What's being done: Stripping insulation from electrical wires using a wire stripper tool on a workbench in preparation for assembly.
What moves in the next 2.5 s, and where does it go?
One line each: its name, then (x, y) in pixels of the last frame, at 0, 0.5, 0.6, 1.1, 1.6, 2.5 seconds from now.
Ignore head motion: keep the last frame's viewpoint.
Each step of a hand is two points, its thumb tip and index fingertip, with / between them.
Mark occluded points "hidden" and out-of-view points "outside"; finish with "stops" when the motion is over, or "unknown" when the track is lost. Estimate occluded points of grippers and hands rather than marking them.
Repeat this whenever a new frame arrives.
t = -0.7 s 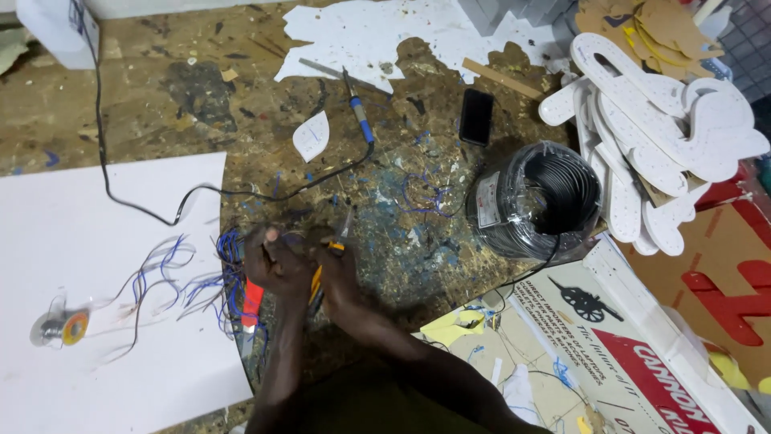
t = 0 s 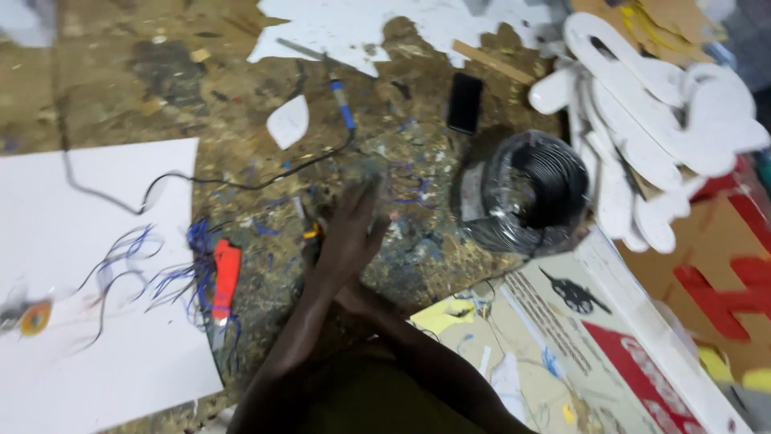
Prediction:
orange and black pliers: (310, 231) (319, 236) (315, 237) (294, 240) (311, 248) (300, 250)
short blue wire piece: hidden hidden hidden (266, 230) (299, 259) (273, 249)
left hand: (391, 212)/(379, 179) (258, 248)/(253, 228) (256, 245)/(252, 230) (258, 233)/(265, 224) (290, 253)/(300, 245) (267, 245)/(281, 257)
right hand: (334, 251)/(324, 247) (301, 245)/(301, 248) (301, 239)/(291, 247) (275, 251)/(271, 232) (297, 260)/(296, 222) (281, 255)/(285, 236)

